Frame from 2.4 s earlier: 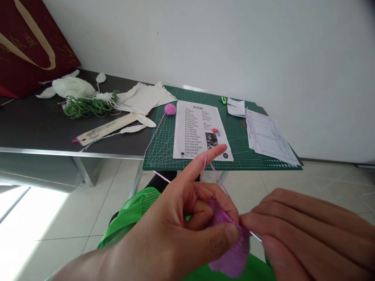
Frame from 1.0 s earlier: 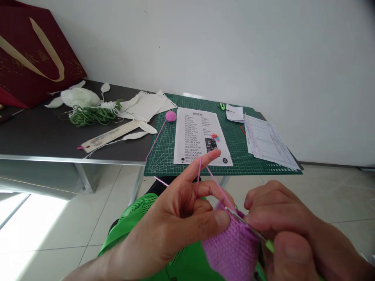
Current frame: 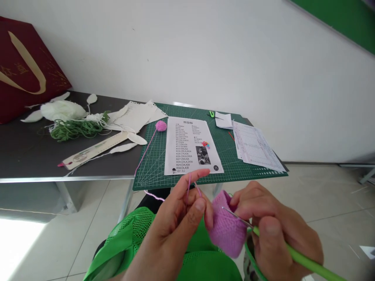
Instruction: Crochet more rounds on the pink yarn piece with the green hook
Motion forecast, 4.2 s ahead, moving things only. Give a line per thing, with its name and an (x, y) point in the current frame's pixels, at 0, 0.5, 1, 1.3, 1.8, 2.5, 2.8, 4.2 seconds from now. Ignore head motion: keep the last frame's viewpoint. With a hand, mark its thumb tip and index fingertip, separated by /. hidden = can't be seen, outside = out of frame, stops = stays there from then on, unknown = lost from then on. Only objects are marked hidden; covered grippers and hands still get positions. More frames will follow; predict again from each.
pink crocheted piece: (227, 226) (235, 248) (234, 252) (230, 246) (233, 251) (227, 247) (231, 253) (229, 246)
green-handled crochet hook: (287, 250) (291, 251) (289, 254) (285, 251) (282, 255) (277, 265) (291, 267) (236, 233)
left hand: (204, 193)/(211, 173) (235, 222)/(199, 150) (233, 223)/(206, 154) (236, 225)/(207, 156) (234, 230)/(212, 159) (242, 210)/(200, 150) (249, 221)/(205, 155) (239, 226)/(201, 156)
right hand: (265, 217)/(236, 223) (253, 208)/(240, 227) (261, 221)/(237, 225) (244, 207)/(239, 229) (248, 217)/(243, 236) (242, 213)/(238, 228) (262, 231)/(243, 231) (249, 238)/(253, 270)

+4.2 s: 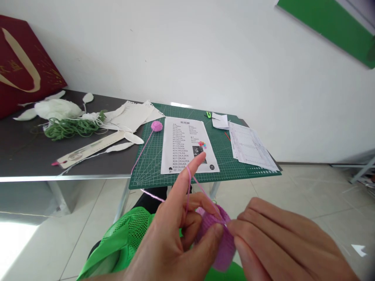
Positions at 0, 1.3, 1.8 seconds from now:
pink crocheted piece: (220, 238) (225, 263) (227, 267)
green-handled crochet hook: (226, 226) hidden (266, 280)
left hand: (230, 219)/(196, 154) (238, 230)/(206, 171) (241, 250)/(219, 178)

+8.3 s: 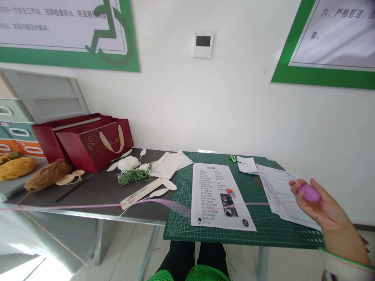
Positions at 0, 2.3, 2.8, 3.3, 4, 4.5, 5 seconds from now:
pink crocheted piece: hidden hidden (191, 213) (215, 235) (226, 247) (233, 255) (233, 257)
green-handled crochet hook: hidden hidden (218, 208) (254, 242) (263, 246) (264, 246) (267, 248)
small pink yarn ball: (310, 194) (253, 186) (259, 186) stops
right hand: (301, 179)/(291, 179) (249, 184)/(250, 178) (260, 215)/(248, 206) (220, 233)/(216, 222) (230, 235)/(233, 249) (246, 245)/(250, 261) (247, 248)/(245, 261)

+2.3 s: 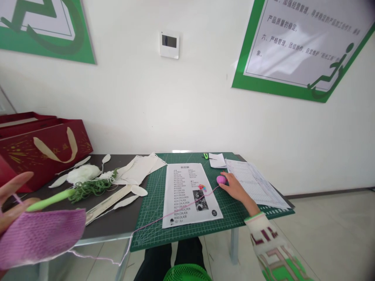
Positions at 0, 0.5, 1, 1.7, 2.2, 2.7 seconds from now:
pink crocheted piece: hidden (153, 220) (177, 236) (187, 244) (192, 250) (193, 252)
green-handled crochet hook: hidden (182, 208) (212, 232) (218, 234) (219, 233) (222, 234)
right hand: (218, 179)/(219, 174) (221, 206)/(212, 200) (182, 232)/(180, 222) (191, 232)/(194, 244) (204, 237)/(208, 250) (204, 239)/(205, 252)

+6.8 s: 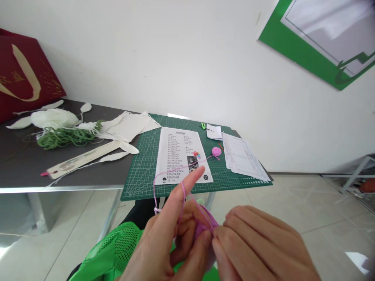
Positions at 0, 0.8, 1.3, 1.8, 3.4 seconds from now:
pink crocheted piece: (204, 224) (206, 252) (209, 264) (215, 262) (220, 243)
green-handled crochet hook: hidden hidden hidden (242, 265) (259, 254)
left hand: (214, 227)/(198, 168) (211, 226)/(192, 172) (220, 229)/(195, 173) (225, 239)/(202, 175) (229, 221)/(196, 167)

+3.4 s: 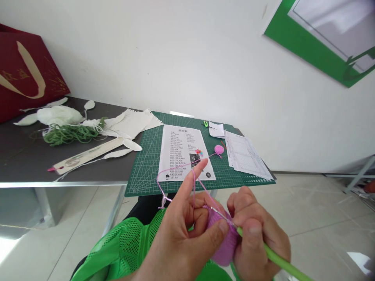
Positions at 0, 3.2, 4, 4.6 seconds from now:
pink crocheted piece: (224, 238) (231, 251) (237, 253) (233, 263)
green-handled crochet hook: (265, 250) (266, 262) (292, 252) (282, 269)
left hand: (233, 217)/(199, 164) (220, 196)/(213, 170) (218, 205)/(214, 172) (245, 244)/(212, 171)
right hand: (248, 219)/(237, 237) (284, 262)/(245, 245) (252, 215)/(242, 241) (243, 226)/(236, 251)

